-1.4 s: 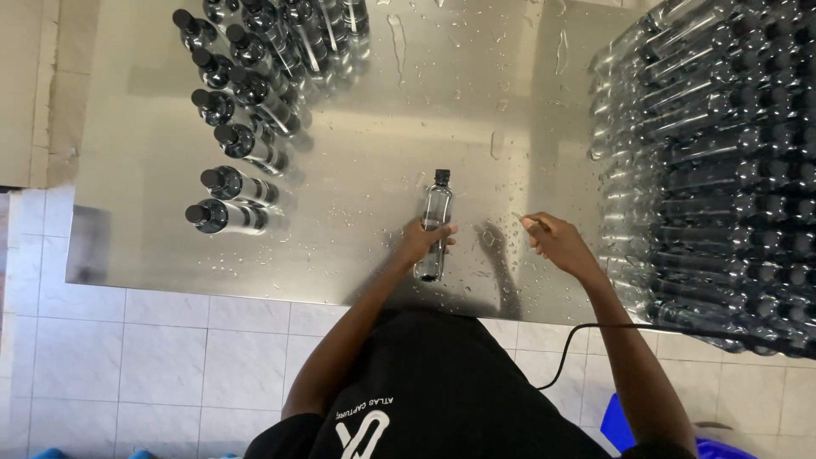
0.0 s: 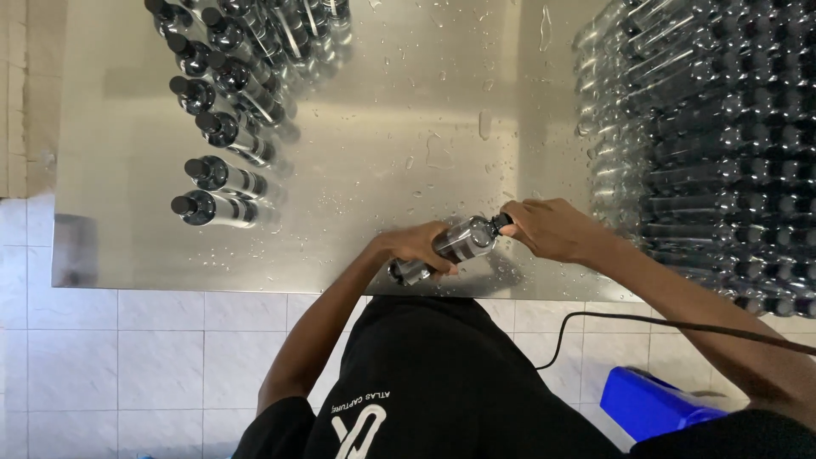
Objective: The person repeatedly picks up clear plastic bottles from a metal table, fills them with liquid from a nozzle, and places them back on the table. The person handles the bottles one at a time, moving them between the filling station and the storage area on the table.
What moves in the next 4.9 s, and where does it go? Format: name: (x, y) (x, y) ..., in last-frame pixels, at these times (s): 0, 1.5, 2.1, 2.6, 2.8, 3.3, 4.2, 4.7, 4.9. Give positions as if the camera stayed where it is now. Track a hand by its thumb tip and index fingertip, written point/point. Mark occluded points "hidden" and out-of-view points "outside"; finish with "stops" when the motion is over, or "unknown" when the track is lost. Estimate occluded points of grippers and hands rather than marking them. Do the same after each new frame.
clear plastic bottle with black cap: (449, 247) (479, 262) (504, 222) (618, 169) (647, 140) (676, 112) hidden hidden hidden
clear plastic bottle with black cap: hidden hidden hidden hidden hidden hidden outside outside (355, 31)
left hand: (453, 274)/(464, 259) (509, 288)/(495, 245) (511, 217)/(523, 216) (578, 201)/(604, 145) (568, 193)/(574, 146) (476, 241)/(468, 209) (300, 252)/(322, 241) (235, 278)/(277, 253) (295, 244)/(313, 222)
right hand: (502, 233)/(515, 220) (527, 263)/(541, 244) (529, 240)/(546, 257) (642, 165)/(644, 164) (678, 129)/(687, 128) (699, 87)/(718, 90) outside outside (367, 12)/outside

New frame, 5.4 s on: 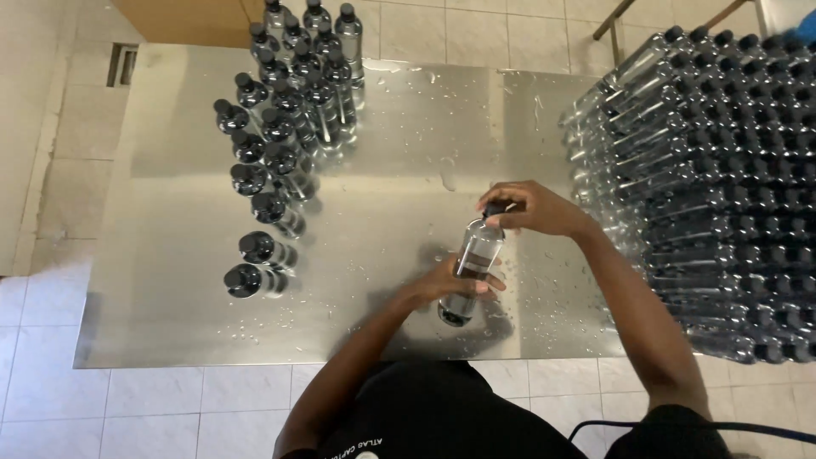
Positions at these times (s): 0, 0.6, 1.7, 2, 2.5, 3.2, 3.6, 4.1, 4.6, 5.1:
clear plastic bottle with black cap: (473, 265) (470, 274) (502, 283) (489, 283) (463, 285) (483, 282) (511, 318) (531, 270) (615, 239) (660, 211)
left hand: (494, 292)/(497, 273) (486, 273)/(485, 273) (516, 290)/(510, 288) (505, 297)/(505, 295) (477, 302)/(476, 299) (491, 304)/(481, 283) (518, 342)/(512, 339) (538, 260)/(545, 260) (583, 265)/(591, 216) (506, 302)/(497, 269)
right hand: (487, 221)/(481, 207) (535, 261)/(536, 255) (525, 226)/(518, 229) (523, 231)/(508, 220) (505, 244)/(497, 225) (527, 253)/(540, 277) (563, 304)/(563, 292) (557, 302)/(568, 310) (643, 238)/(647, 233) (677, 200)/(692, 199)

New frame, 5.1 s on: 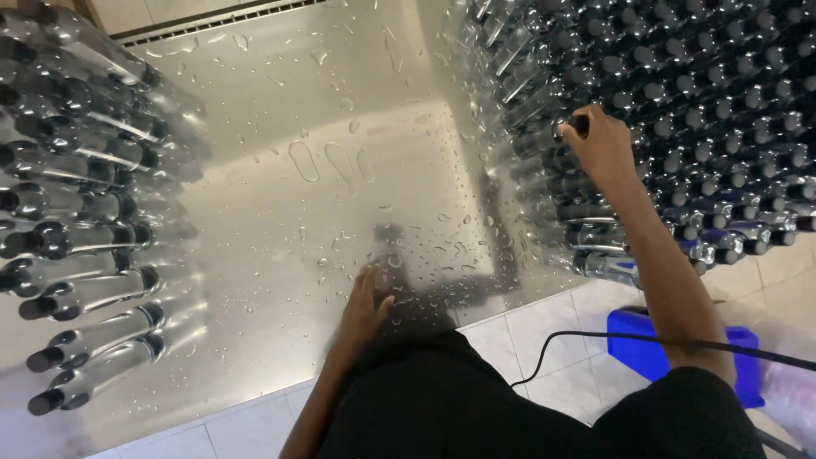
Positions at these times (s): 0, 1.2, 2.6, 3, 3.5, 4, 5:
clear plastic bottle with black cap: (102, 372) (102, 372) (294, 312) (309, 322) (325, 342) (351, 350) (463, 228)
left hand: (393, 297)/(379, 261) outside (311, 302)/(320, 289) (337, 326)/(338, 311) (345, 364)/(344, 336) (367, 377)/(366, 369) (462, 235)/(467, 215)
right hand: (559, 126)/(577, 118) (214, 289)/(225, 264) (401, 306)/(398, 293) (353, 298)/(358, 269) (362, 294)/(379, 273) (407, 328)/(407, 294) (511, 223)/(512, 220)

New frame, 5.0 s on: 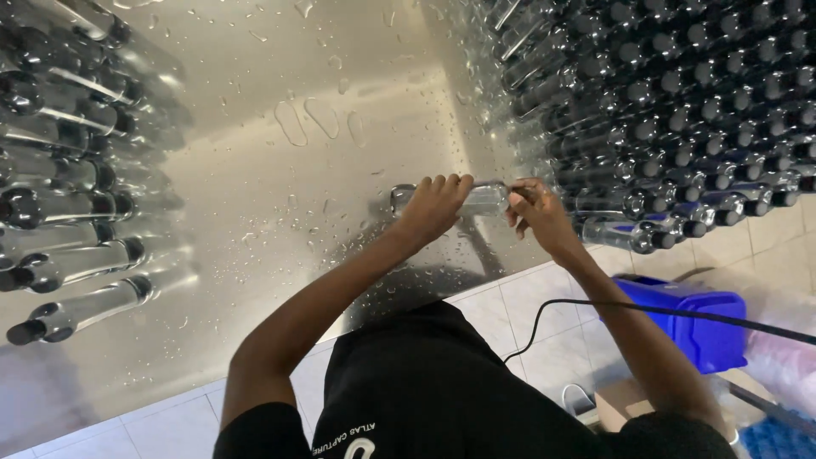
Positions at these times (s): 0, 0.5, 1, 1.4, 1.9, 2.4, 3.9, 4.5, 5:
clear plastic bottle with black cap: (459, 199) (555, 136) hidden hidden hidden hidden hidden hidden hidden
clear plastic bottle with black cap: (84, 309) (84, 309) (84, 309) (84, 310) (168, 337) (248, 299) (290, 320) (335, 303) (388, 287)
left hand: (457, 208)/(463, 186) (377, 254)/(368, 224) (208, 294)/(161, 312) (130, 267)/(83, 298) (203, 303)/(210, 291) (280, 277)/(290, 262) (329, 314)/(331, 290) (364, 325)/(363, 273) (405, 307)/(387, 283)
right hand: (509, 194)/(509, 191) (577, 118)/(594, 115) (586, 102)/(598, 102) (572, 138)/(539, 150) (404, 233)/(420, 213) (383, 271)/(399, 251) (328, 255)/(316, 233) (392, 263)/(390, 232) (432, 245)/(452, 258)

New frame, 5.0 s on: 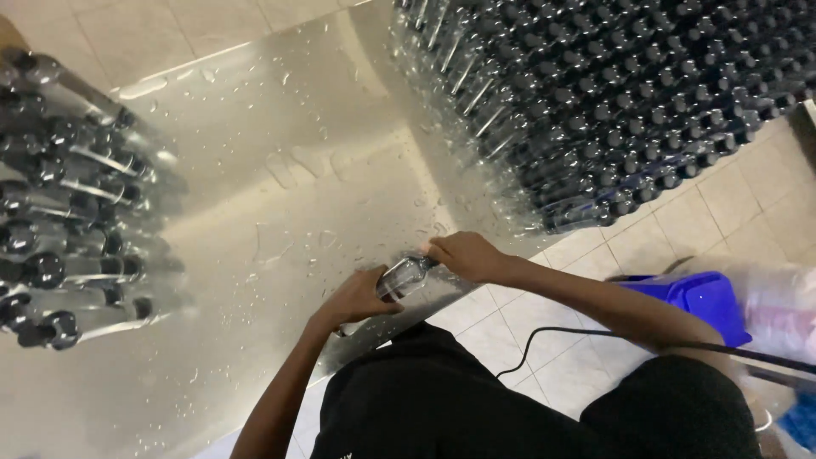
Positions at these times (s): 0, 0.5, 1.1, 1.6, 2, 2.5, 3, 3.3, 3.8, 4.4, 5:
clear plastic bottle with black cap: (389, 286) (411, 282) (461, 218) (517, 168) (535, 164) hidden hidden hidden hidden hidden hidden
clear plastic bottle with black cap: (92, 321) (92, 321) (92, 321) (92, 321) (92, 321) (80, 322) (138, 345) (209, 330) (247, 300) (288, 286) (330, 295)
left hand: (407, 307)/(388, 292) (430, 292)/(424, 285) (457, 231)/(467, 211) (432, 242)/(428, 208) (261, 309)/(247, 313) (121, 299)/(75, 329) (180, 330)/(150, 327) (229, 316)/(236, 304) (266, 289)/(278, 277) (305, 274)/(317, 272) (350, 306)/(348, 289)
right hand: (422, 249)/(442, 259) (458, 235)/(473, 252) (508, 205)/(505, 211) (527, 162)/(542, 162) (548, 134)/(559, 154) (514, 164)/(541, 138) (443, 235)/(464, 207) (434, 261)/(449, 235) (449, 288)/(463, 275) (412, 270)/(422, 256) (355, 249)/(345, 227)

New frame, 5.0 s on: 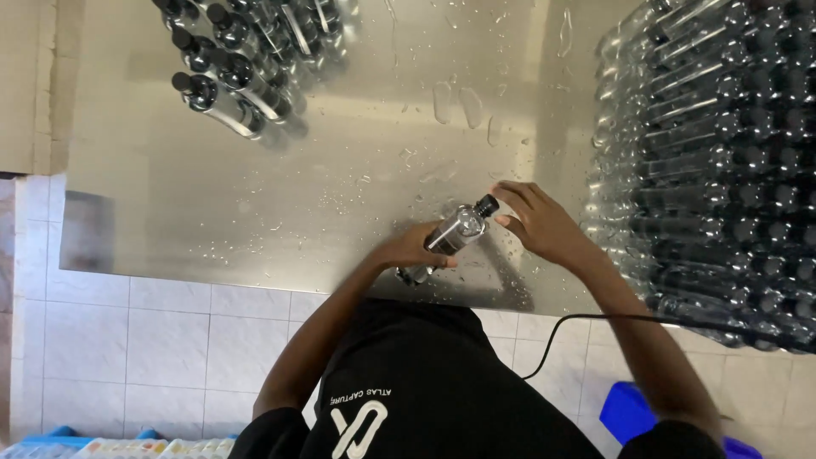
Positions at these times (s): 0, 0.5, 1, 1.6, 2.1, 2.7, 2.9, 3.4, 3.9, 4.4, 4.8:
clear plastic bottle with black cap: (446, 240) (485, 242) (483, 248) (443, 240) (421, 232) (426, 256) (434, 231) (447, 261) (492, 244) (568, 212) (613, 256)
left hand: (455, 260)/(454, 243) (488, 272)/(491, 234) (484, 268)/(485, 239) (451, 258)/(451, 242) (437, 243)/(437, 242) (430, 280)/(434, 273) (431, 254)/(437, 222) (449, 294)/(459, 266) (482, 256)/(492, 240) (573, 228)/(580, 231) (581, 273)/(614, 245)
right hand: (497, 215)/(495, 189) (536, 238)/(552, 247) (535, 240)/(545, 252) (518, 221)/(532, 226) (486, 213)/(491, 196) (477, 232)/(496, 233) (489, 225)/(500, 247) (503, 279)/(515, 245) (543, 247)/(544, 269) (562, 266)/(558, 291) (650, 276)/(655, 272)

